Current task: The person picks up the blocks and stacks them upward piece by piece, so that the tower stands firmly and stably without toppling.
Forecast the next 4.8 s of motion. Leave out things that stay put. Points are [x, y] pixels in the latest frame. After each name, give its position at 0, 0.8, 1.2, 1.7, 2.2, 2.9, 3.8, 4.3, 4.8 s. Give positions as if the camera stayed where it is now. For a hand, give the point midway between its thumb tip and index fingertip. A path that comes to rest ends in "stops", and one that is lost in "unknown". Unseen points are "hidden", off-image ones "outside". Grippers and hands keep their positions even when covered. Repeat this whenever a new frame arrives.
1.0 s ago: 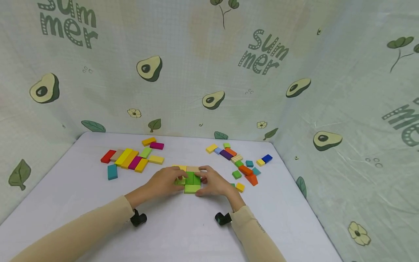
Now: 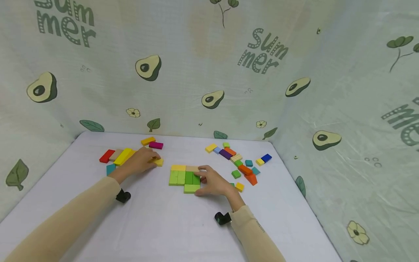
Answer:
pale yellow rectangular block: [157, 162] [165, 179] [172, 186] [176, 188] stops
short golden yellow block: [141, 165] [141, 165] [141, 165] [141, 165] [141, 165] [141, 165] [141, 166] [147, 171] [158, 172]
left hand: [158, 164] [167, 182] [175, 190] [177, 192] [178, 192] [175, 185] [143, 169] [147, 174] [160, 176]

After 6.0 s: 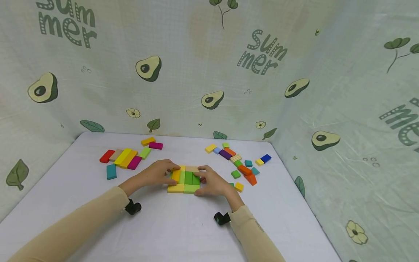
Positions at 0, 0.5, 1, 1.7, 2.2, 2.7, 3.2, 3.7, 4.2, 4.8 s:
orange rectangular block: [244, 170] [244, 170] [244, 170] [243, 170] [242, 170] [242, 173] [243, 169] [215, 168] [197, 173] [194, 176]
right hand: [194, 185] [194, 185] [194, 185] [224, 170] [241, 172] [243, 176] [242, 171] [215, 171] [196, 176] [192, 179]

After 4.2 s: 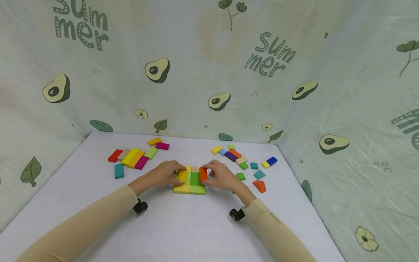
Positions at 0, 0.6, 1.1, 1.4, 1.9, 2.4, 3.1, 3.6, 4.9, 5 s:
long golden yellow block: [136, 159] [136, 159] [136, 159] [136, 159] [136, 159] [136, 159] [136, 159] [136, 159] [135, 169] [134, 170]
left hand: [185, 180] [184, 180] [185, 180] [184, 179] [184, 180] [184, 179] [185, 179] [174, 168] [134, 173] [133, 174]
right hand: [202, 178] [198, 180] [198, 180] [201, 179] [215, 173] [200, 178] stops

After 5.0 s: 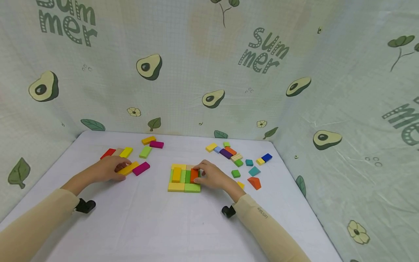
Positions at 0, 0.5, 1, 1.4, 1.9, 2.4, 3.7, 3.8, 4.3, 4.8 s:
long golden yellow block: [128, 169] [130, 160] [157, 163] [174, 166] [182, 169] [186, 169] stops
left hand: [126, 174] [126, 165] [156, 167] [174, 169] [181, 171] [183, 170] [180, 175] [180, 175] [179, 175] [150, 155]

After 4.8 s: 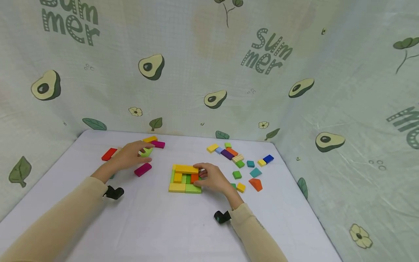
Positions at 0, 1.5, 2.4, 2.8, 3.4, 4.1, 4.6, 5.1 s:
long lemon yellow block: hidden [130, 161] [171, 167] [184, 174] stops
left hand: [151, 155] [126, 163] [169, 169] [183, 177] stops

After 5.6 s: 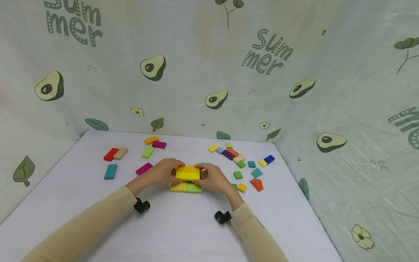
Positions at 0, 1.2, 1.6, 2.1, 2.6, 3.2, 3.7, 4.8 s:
magenta rectangular block: [144, 169] [144, 169] [144, 169] [146, 171] [156, 169] [179, 168] [183, 171] [183, 170]
left hand: [183, 176] [172, 166] [152, 168] [147, 175] [156, 172] [180, 171] [184, 173] [185, 174]

